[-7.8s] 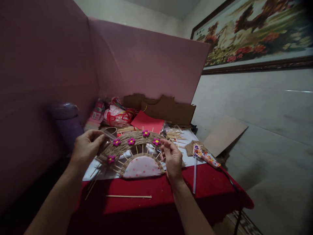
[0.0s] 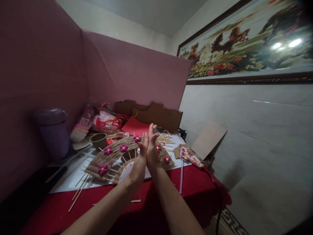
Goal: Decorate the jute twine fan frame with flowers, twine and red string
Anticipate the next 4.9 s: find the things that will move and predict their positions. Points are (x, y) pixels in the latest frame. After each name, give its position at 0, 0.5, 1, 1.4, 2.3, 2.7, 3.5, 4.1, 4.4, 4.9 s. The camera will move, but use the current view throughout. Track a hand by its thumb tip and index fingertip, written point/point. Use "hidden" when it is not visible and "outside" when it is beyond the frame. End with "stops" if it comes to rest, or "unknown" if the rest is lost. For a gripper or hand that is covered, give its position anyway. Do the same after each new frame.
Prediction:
short piece of twine: hidden hidden hidden hidden (157, 139) (152, 143) (167, 145) stops
right hand: (156, 135)/(149, 123) (149, 141)/(145, 128) (163, 128)/(162, 126) (172, 128)/(161, 127) (176, 135)/(170, 136) (152, 154)/(150, 148) (172, 153)/(172, 152) (167, 152)/(166, 152) (163, 150)/(162, 151) (164, 148)/(163, 149)

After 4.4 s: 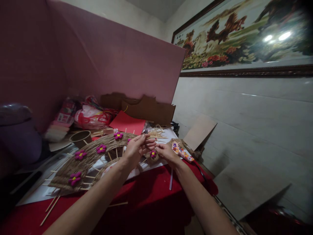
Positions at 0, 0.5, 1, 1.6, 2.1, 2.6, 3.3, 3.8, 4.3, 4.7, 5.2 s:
left hand: (145, 136)/(150, 136) (148, 135)/(153, 136) (149, 137)/(152, 138) (151, 140)/(152, 140) (153, 141)/(154, 141) (157, 144)/(158, 142) (155, 140)/(156, 140) (153, 138)/(155, 138) (160, 142)/(162, 143) (157, 142)/(159, 141) (149, 135)/(152, 134)
right hand: (153, 147)/(152, 148) (154, 145)/(153, 146) (155, 145)/(153, 146) (154, 157)/(153, 144) (151, 160)/(152, 141) (151, 160)/(151, 142) (152, 152)/(151, 144) (149, 149)/(149, 146) (154, 148)/(149, 144) (152, 148)/(151, 149) (152, 149)/(150, 148)

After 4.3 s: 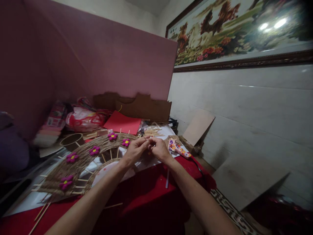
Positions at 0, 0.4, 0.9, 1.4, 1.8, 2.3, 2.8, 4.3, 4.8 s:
short piece of twine: (149, 141) (149, 140) (145, 140) (144, 141) (144, 140) (144, 140) (138, 135) stops
left hand: (152, 141)/(155, 142) (150, 141)/(153, 140) (142, 134)/(145, 133) (138, 134)/(141, 134) (138, 134)/(141, 134) (137, 133)/(140, 135) (128, 128)/(131, 130) stops
right hand: (149, 147)/(144, 143) (147, 147)/(146, 148) (147, 148)/(145, 147) (146, 151)/(146, 151) (147, 147)/(146, 149) (149, 146)/(148, 148) (143, 148)/(144, 141) stops

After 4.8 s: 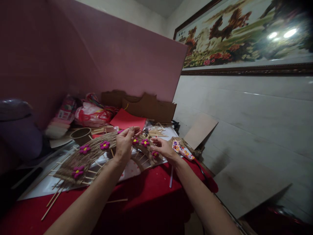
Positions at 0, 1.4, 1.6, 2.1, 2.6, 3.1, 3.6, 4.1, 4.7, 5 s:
short piece of twine: (145, 134) (146, 135) (147, 135) (148, 137) (143, 139) (147, 136) (148, 138) (150, 140) (149, 137) (150, 139)
left hand: (137, 126)/(138, 129) (144, 131)/(150, 132) (147, 134)/(148, 129) (148, 138)/(147, 136) (146, 141)/(145, 143) (148, 135)/(150, 139) (152, 139)/(150, 142) (153, 144)/(149, 146) (149, 134)/(152, 141) (154, 144)/(151, 145)
right hand: (150, 147)/(149, 140) (146, 138)/(144, 142) (147, 138)/(147, 142) (149, 139)/(145, 141) (143, 140)/(143, 141) (148, 134)/(147, 138) (148, 136)/(147, 138) (152, 133)/(148, 140) stops

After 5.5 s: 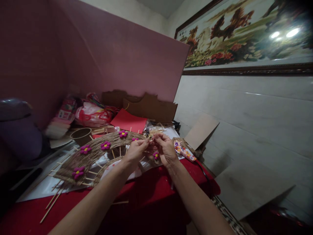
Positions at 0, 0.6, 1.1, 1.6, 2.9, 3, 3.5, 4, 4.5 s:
left hand: (154, 138)/(155, 145) (157, 147)/(151, 149) (158, 148)/(150, 149) (150, 134)/(155, 143) (144, 136)/(145, 136) (143, 138)/(145, 136) (148, 154)/(150, 152) (155, 158)/(153, 153) (157, 158)/(151, 150)

